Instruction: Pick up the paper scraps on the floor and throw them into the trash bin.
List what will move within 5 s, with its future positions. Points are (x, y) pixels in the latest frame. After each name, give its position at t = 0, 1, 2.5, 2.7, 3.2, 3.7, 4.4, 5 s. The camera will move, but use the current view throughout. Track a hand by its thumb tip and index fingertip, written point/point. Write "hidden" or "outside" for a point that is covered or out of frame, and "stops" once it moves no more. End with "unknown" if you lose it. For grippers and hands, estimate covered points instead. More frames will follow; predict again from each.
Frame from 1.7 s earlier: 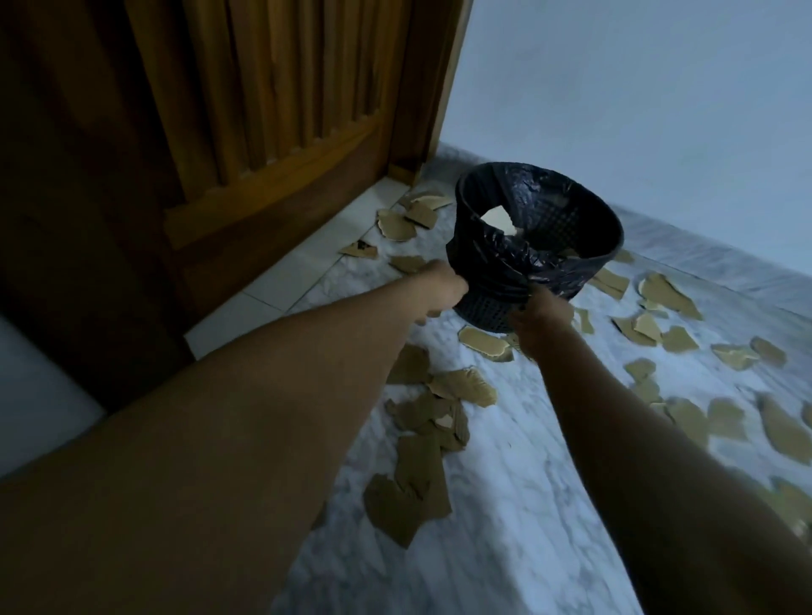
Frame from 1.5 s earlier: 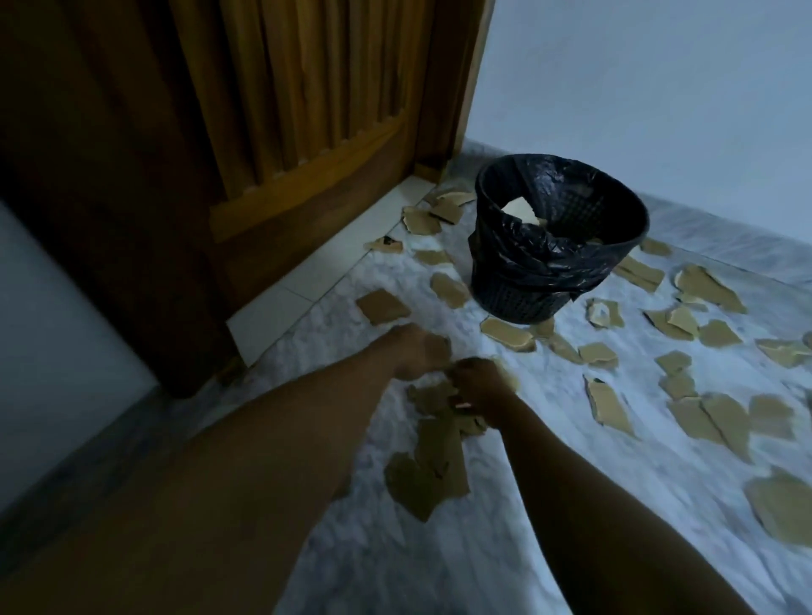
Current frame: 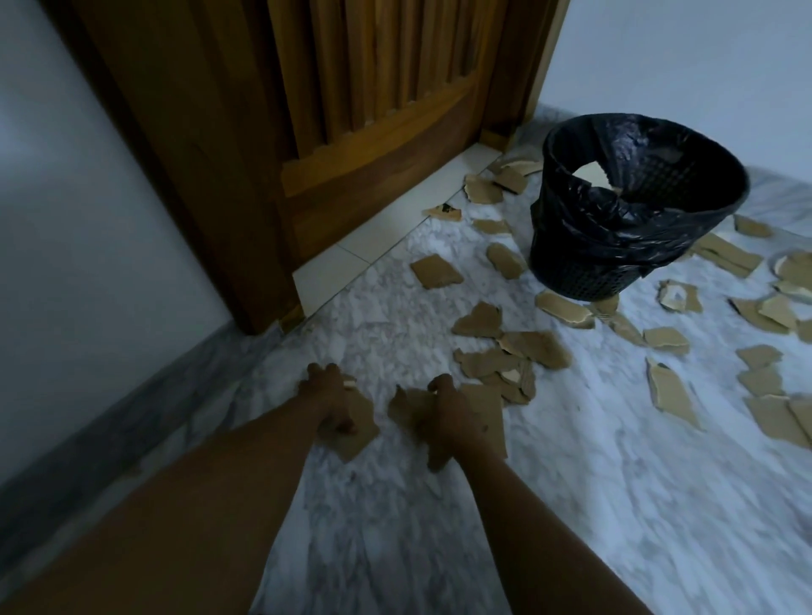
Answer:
bunch of cardboard scraps: (348, 421) (495, 393) (449, 382) (452, 382) (459, 384) (474, 358) (497, 331) (452, 295)
bunch of cardboard scraps: (425, 416) (549, 436) (510, 400) (508, 397) (528, 348) (550, 377) (552, 377) (551, 330)
left hand: (358, 427)/(334, 363) (510, 396)/(488, 346) (456, 376)/(420, 367) (456, 391)/(428, 374) (453, 386)/(431, 378) (461, 362)/(461, 349) (502, 329)/(472, 306) (457, 298)/(436, 264)
right hand: (419, 431)/(432, 394) (544, 423)/(571, 411) (502, 397)/(520, 378) (493, 392)/(519, 372) (530, 352)/(527, 321) (545, 367)/(559, 355) (540, 367)/(558, 354) (554, 335)/(558, 307)

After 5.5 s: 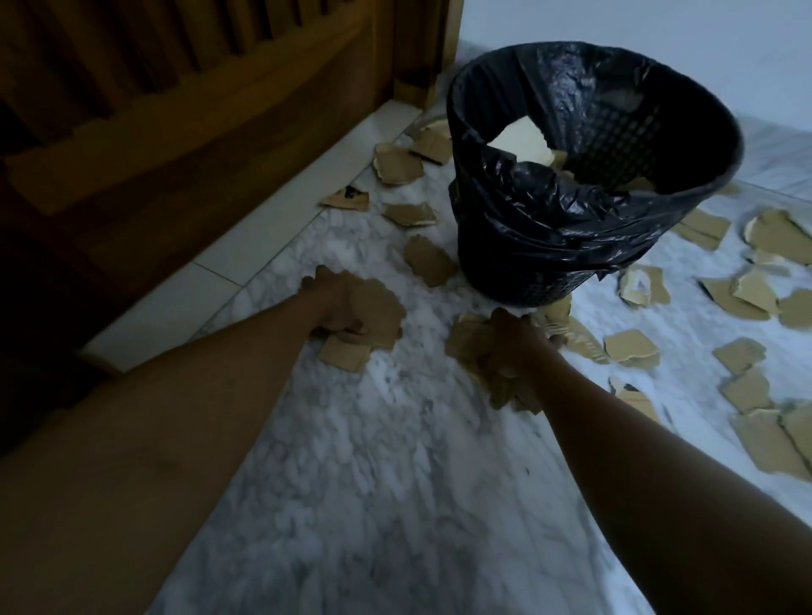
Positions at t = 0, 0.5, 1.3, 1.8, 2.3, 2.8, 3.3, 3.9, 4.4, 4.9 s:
black trash bin with liner: (577, 171) (577, 171) (577, 171) (620, 179) (591, 138) outside outside outside stops
bunch of cardboard scraps: (363, 320) (383, 403) outside hidden hidden hidden hidden hidden hidden hidden
bunch of cardboard scraps: (486, 359) (457, 446) outside hidden hidden hidden hidden hidden hidden hidden
bunch of cardboard scraps: (632, 347) (632, 347) (632, 347) (632, 347) (632, 347) (632, 347) (632, 347) (626, 368) (620, 386) (576, 297)
bunch of cardboard scraps: (636, 401) (636, 401) (636, 401) (636, 401) (636, 401) (636, 401) (636, 401) (636, 401) (640, 461) (591, 425)
left hand: (368, 323)/(338, 274) (387, 396)/(371, 362) outside unknown
right hand: (483, 361)/(489, 325) (460, 425)/(466, 404) outside (720, 151)/(720, 163) (764, 144)/(750, 139) outside outside outside (647, 472)/(690, 471) (602, 413)/(609, 422)

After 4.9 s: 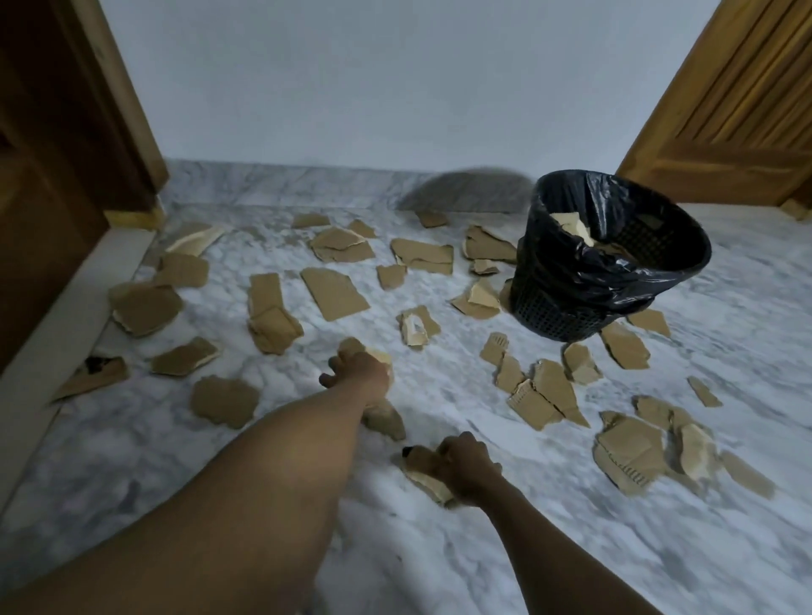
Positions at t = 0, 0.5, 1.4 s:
bunch of cardboard scraps: (373, 368) (373, 364) (234, 403)
bunch of cardboard scraps: (428, 473) (370, 435) (320, 412)
left hand: (381, 382)/(362, 371) (367, 365)/(343, 334) (240, 396)/(220, 378)
right hand: (428, 464)/(438, 463) (365, 430)/(375, 414) (333, 385)/(330, 394)

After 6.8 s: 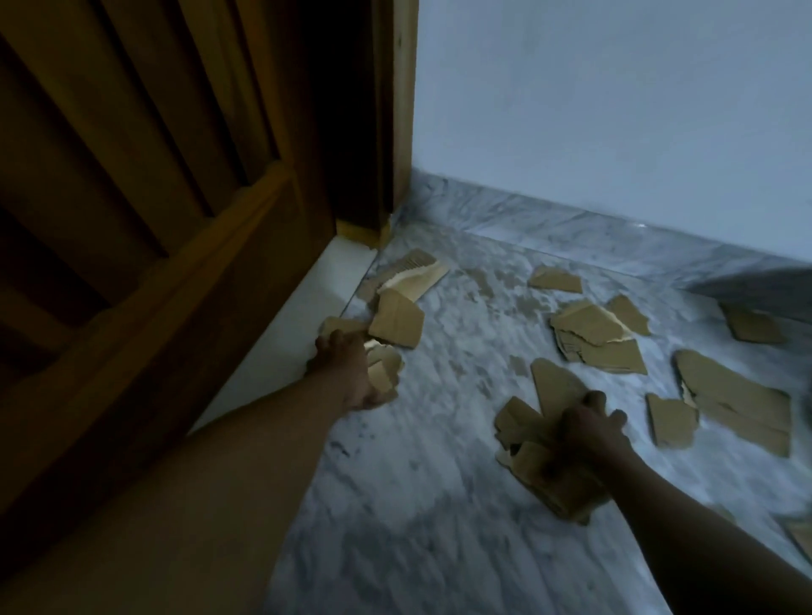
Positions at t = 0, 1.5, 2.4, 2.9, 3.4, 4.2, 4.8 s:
bunch of cardboard scraps: (370, 365) (368, 374) (373, 371) (405, 404) (314, 427) (445, 432) (548, 424)
bunch of cardboard scraps: (552, 450) (407, 330) (413, 288) (462, 346) (369, 374) (580, 450) (661, 459)
left hand: (386, 396)/(361, 338) (382, 395)/(368, 333) (368, 373)/(363, 331) (404, 407)/(413, 367) (322, 422)/(316, 382) (469, 437)/(454, 392) (562, 435)/(548, 381)
right hand: (561, 428)/(577, 409) (392, 321)/(402, 307) (410, 281)/(414, 260) (488, 361)/(493, 350) (351, 362)/(385, 353) (551, 420)/(592, 442) (653, 455)/(705, 435)

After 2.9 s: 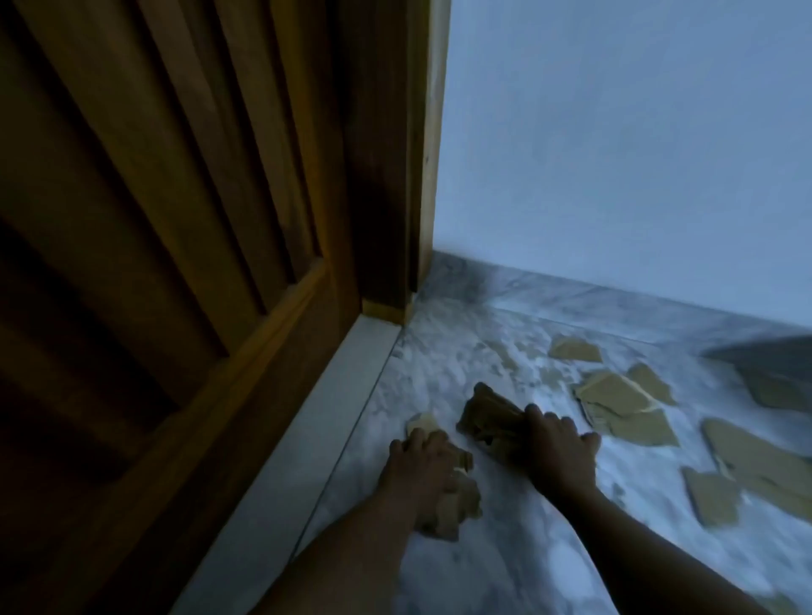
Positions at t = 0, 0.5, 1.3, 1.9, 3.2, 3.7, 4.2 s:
bunch of cardboard scraps: (444, 488) (351, 515) (488, 518) (590, 504) outside outside hidden
bunch of cardboard scraps: (497, 425) (405, 457) (631, 536) (716, 543) outside outside hidden
left hand: (445, 492)/(449, 448) (360, 511)/(351, 465) (514, 524)/(492, 472) (607, 516)/(584, 457) outside outside outside
right hand: (525, 440)/(528, 429) (389, 445)/(419, 432) (598, 504)/(640, 525) (707, 539)/(756, 513) outside outside outside

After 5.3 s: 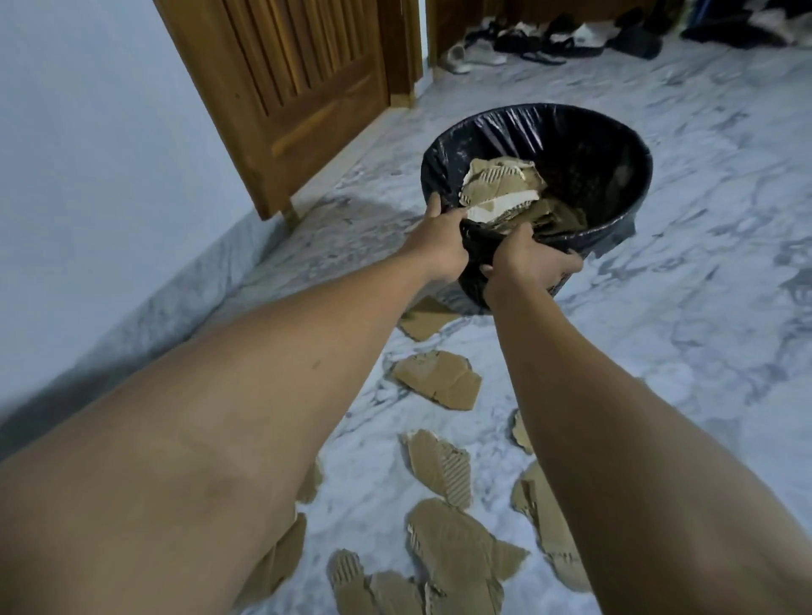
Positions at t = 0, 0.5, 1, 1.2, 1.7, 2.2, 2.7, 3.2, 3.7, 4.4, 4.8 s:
black trash bin with liner: (535, 197) (516, 201) (503, 214) stops
bunch of cardboard scraps: (349, 581) (349, 581) (349, 581) (349, 582) (346, 587) (408, 596) (422, 583) (414, 541) (412, 546) outside (435, 554)
bunch of cardboard scraps: (457, 543) (457, 543) (457, 543) (456, 543) (439, 523) (470, 588) (471, 566) (464, 560) (489, 539) (567, 553) (555, 540)
left hand: (448, 246)/(464, 203) (453, 356)/(449, 308) (357, 595)/(370, 533) (358, 576)/(343, 547) (306, 583)/(320, 566) (396, 552)/(418, 530) (411, 582)/(416, 507) (417, 572)/(416, 524) (423, 560)/(418, 529) (437, 600)/(448, 537) (441, 524)/(429, 474)
right hand: (522, 229)/(557, 249) (515, 251)/(515, 274) (483, 403)/(521, 396) (437, 537)/(472, 506) (426, 546)/(443, 530) (472, 588)/(473, 546) (447, 541)/(468, 549) (437, 526)/(455, 529) (459, 492)/(485, 515) (545, 534)/(612, 520) (546, 530)/(561, 536)

